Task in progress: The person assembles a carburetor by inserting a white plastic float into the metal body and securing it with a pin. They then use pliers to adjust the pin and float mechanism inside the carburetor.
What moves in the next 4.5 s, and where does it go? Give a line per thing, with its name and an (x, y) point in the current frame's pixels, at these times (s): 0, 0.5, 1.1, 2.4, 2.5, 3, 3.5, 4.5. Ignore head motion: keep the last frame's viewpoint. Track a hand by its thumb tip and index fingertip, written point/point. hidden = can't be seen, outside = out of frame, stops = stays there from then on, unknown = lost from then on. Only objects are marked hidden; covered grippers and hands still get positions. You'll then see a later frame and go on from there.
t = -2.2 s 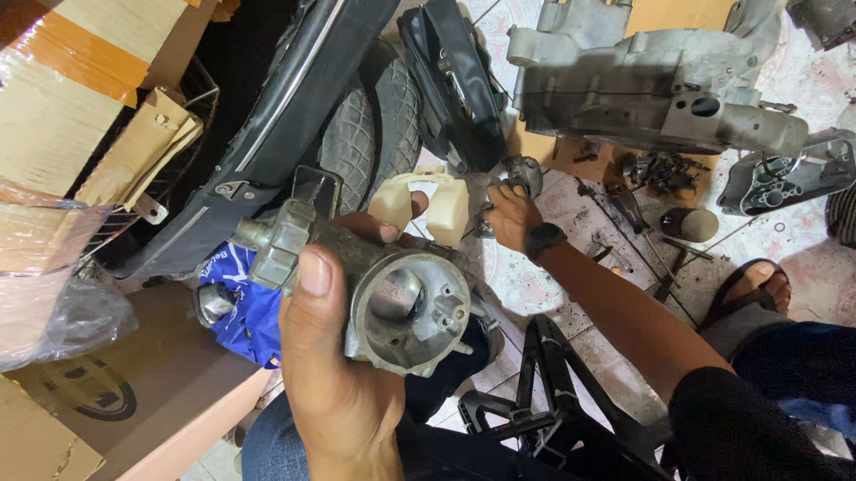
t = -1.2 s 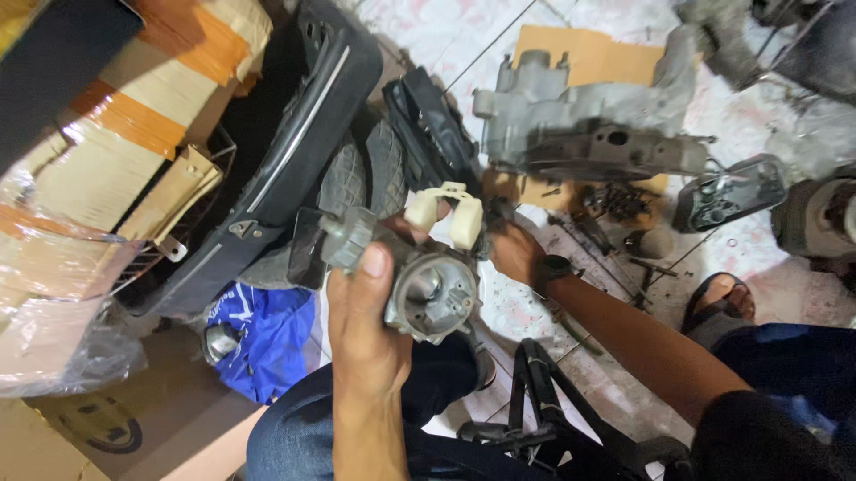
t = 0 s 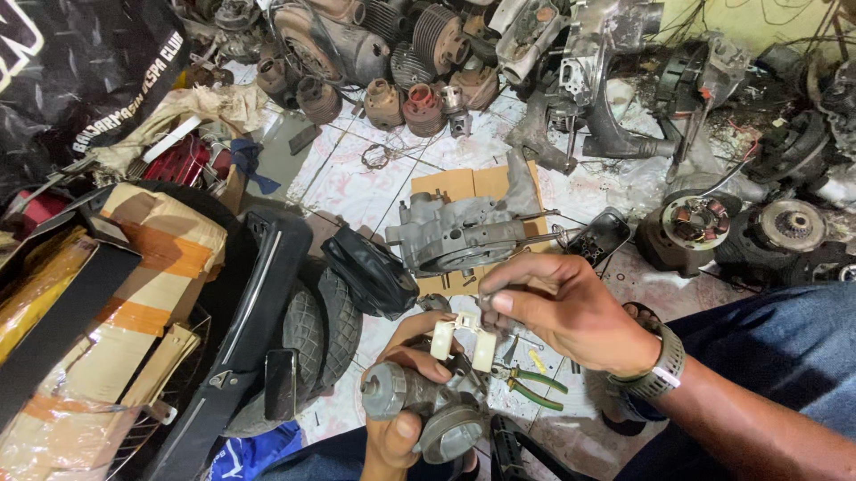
gray metal carburetor body: (428, 405) (436, 407) (438, 408) (453, 405) stops
white plastic float: (464, 339) (477, 342) (481, 345) (490, 342) (489, 342) (490, 340) (492, 342) (497, 344)
left hand: (409, 419)/(447, 382) (419, 421)/(457, 386) (423, 422)/(460, 388) (446, 418)/(473, 381) (442, 415)/(471, 381) (437, 412)/(471, 379) (434, 411)/(471, 383) (437, 402)/(474, 380)
right hand: (498, 305)/(483, 291) (496, 317)/(483, 316) (498, 321)/(482, 327) (501, 318)/(484, 324) (502, 320)/(486, 324) (502, 320)/(488, 322) (505, 323)/(491, 325) (511, 323)/(499, 325)

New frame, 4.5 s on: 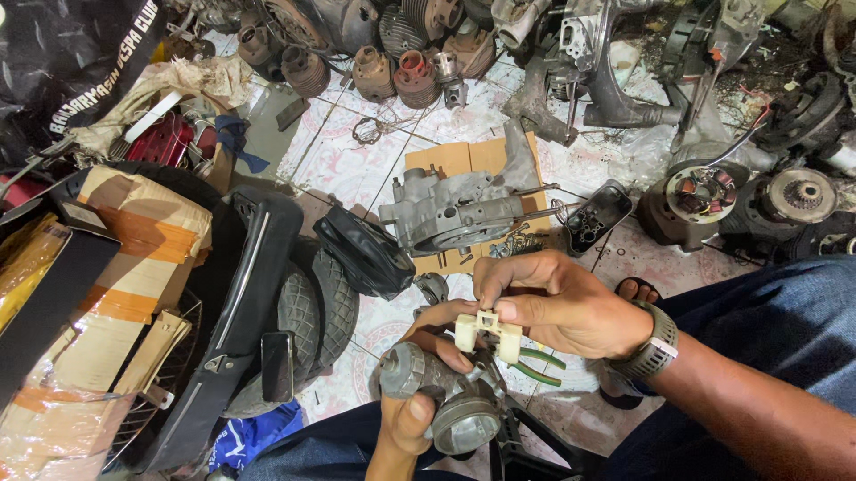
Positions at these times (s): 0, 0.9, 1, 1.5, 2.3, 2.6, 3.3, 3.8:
gray metal carburetor body: (441, 393) (430, 373) (427, 368) (419, 349) (445, 316) (440, 316) stops
white plastic float: (488, 334) (475, 317) (473, 314) (478, 299) (478, 297) (467, 306) (440, 329) (431, 325)
left hand: (423, 400)/(464, 371) (400, 357)/(448, 353) (397, 347)/(443, 348) (379, 313)/(435, 317) (403, 295)/(456, 286) (392, 296)/(451, 284) stops
right hand: (502, 312)/(491, 313) (511, 298)/(470, 277) (517, 314)/(465, 273) (503, 336)/(462, 273) (498, 332)/(461, 260) (497, 332)/(468, 281) (479, 348)/(453, 306) (467, 343)/(441, 306)

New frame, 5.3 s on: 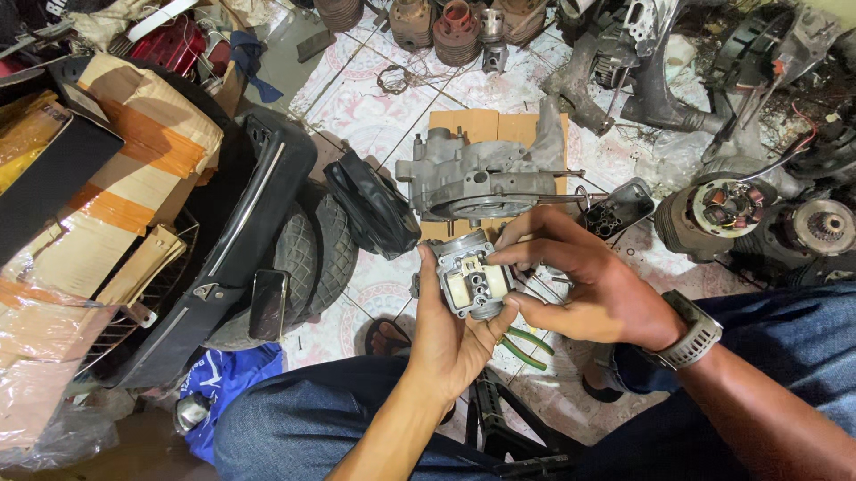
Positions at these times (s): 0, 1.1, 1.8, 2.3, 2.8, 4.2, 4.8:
gray metal carburetor body: (468, 275) (297, 245) (292, 265) (283, 275) (286, 270) (433, 273) (471, 287)
white plastic float: (475, 282) (297, 247) (291, 270) (280, 282) (283, 280) (435, 276) (468, 290)
left hand: (424, 248)/(481, 241) (246, 241)/(309, 220) (250, 254)/(311, 240) (239, 265)/(304, 249) (239, 262)/(314, 247) (384, 232)/(447, 248) (433, 250)/(489, 252)
right hand: (511, 303)/(490, 260) (461, 270)/(455, 267) (424, 285)/(422, 282) (411, 283)/(411, 280) (417, 285)/(416, 285) (463, 221)/(457, 193) (516, 270)/(517, 250)

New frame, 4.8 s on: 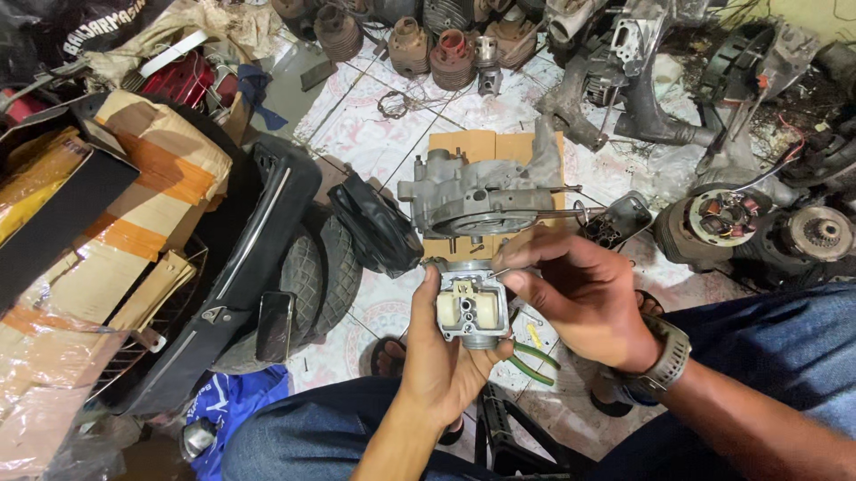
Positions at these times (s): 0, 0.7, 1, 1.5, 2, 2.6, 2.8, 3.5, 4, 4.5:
gray metal carburetor body: (471, 303) (473, 304) (473, 303) (473, 301) (471, 300) (462, 297) (465, 296) (489, 274) (483, 280) (478, 285)
white plastic float: (468, 306) (471, 305) (470, 305) (470, 304) (469, 303) (460, 298) (462, 298) (486, 267) (479, 274) (474, 281)
thin metal pin: (499, 273) (487, 277) (486, 276) (486, 275) (483, 275) (479, 270) (481, 269) (511, 233) (501, 240) (494, 248)
left hand: (433, 268)/(487, 269) (434, 269)/(485, 264) (433, 270)/(485, 264) (434, 269)/(484, 264) (430, 268)/(483, 265) (420, 268)/(467, 257) (418, 269)/(469, 247) (457, 309)/(437, 249) (455, 303)/(449, 263) (453, 302)/(441, 261)
right hand: (512, 285)/(512, 266) (507, 287)/(514, 276) (504, 286)/(515, 282) (505, 285)/(513, 281) (500, 283)/(496, 276) (500, 331)/(491, 241) (500, 341)/(489, 241) (526, 309)/(541, 227) (517, 319)/(528, 238) (511, 324)/(516, 238)

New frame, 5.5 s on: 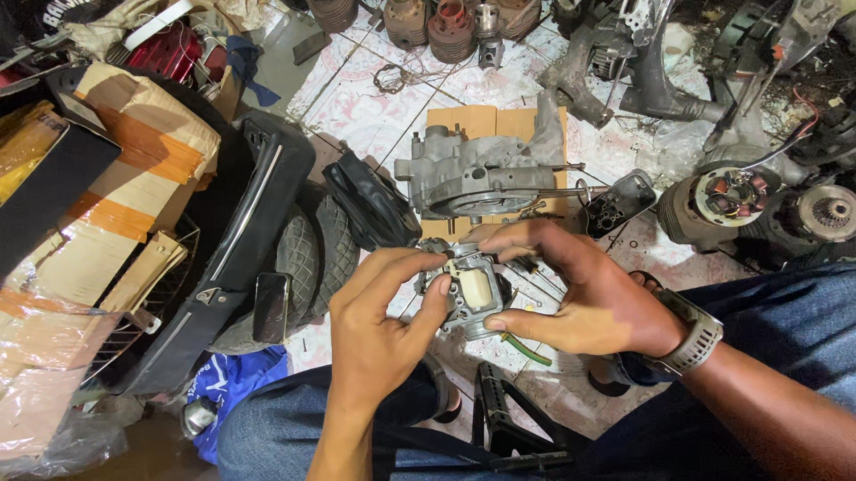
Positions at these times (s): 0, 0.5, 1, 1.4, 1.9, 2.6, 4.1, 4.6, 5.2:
gray metal carburetor body: (468, 290) (463, 292) (465, 292) (463, 288) (466, 280) (474, 271) (466, 263) (433, 252) (440, 249)
white plastic float: (472, 285) (467, 287) (469, 285) (458, 282) (461, 270) (470, 258) (483, 270) (464, 283) (451, 253)
left hand: (443, 277)/(442, 263) (441, 281)/(440, 267) (441, 280)/(439, 265) (416, 273)/(426, 248) (425, 279)/(412, 231) (448, 287)/(440, 258) (465, 306)/(437, 229) (420, 267)/(449, 241) (433, 297)/(418, 218)
right hand: (495, 329)/(487, 248) (491, 328)/(479, 252) (491, 327)/(470, 259) (492, 317)/(468, 249) (497, 306)/(471, 239) (509, 297)/(488, 230) (524, 293)/(494, 214) (493, 318)/(476, 225) (503, 273)/(485, 210)

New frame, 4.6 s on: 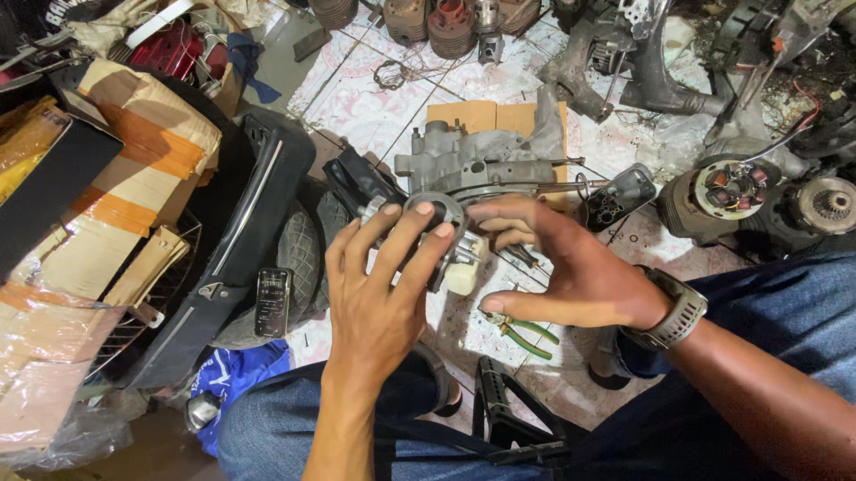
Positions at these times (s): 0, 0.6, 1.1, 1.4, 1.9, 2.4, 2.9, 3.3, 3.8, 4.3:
gray metal carburetor body: (431, 240) (438, 239) (432, 240) (442, 243) (434, 236) (441, 240) (444, 238) (452, 238) stops
white plastic float: (461, 271) (449, 242) (466, 264) (449, 246) (467, 274) (446, 239) (452, 237) (457, 234) (468, 237) (464, 236)
left hand: (418, 256)/(446, 230) (432, 287)/(415, 208) (423, 267)/(452, 228) (431, 291)/(420, 215) (442, 260)/(469, 234) (438, 285)/(414, 208) (431, 280)/(416, 207) (450, 274)/(423, 207) (461, 271)/(437, 215) (458, 275)/(429, 215)
right hand: (491, 306)/(473, 214) (500, 262)/(482, 200) (503, 247)/(484, 200) (498, 246)/(478, 205) (495, 246)/(471, 209) (498, 243)/(477, 219) (527, 214)/(486, 218) (470, 282)/(484, 216) (465, 275)/(490, 223) (468, 272)/(489, 217)

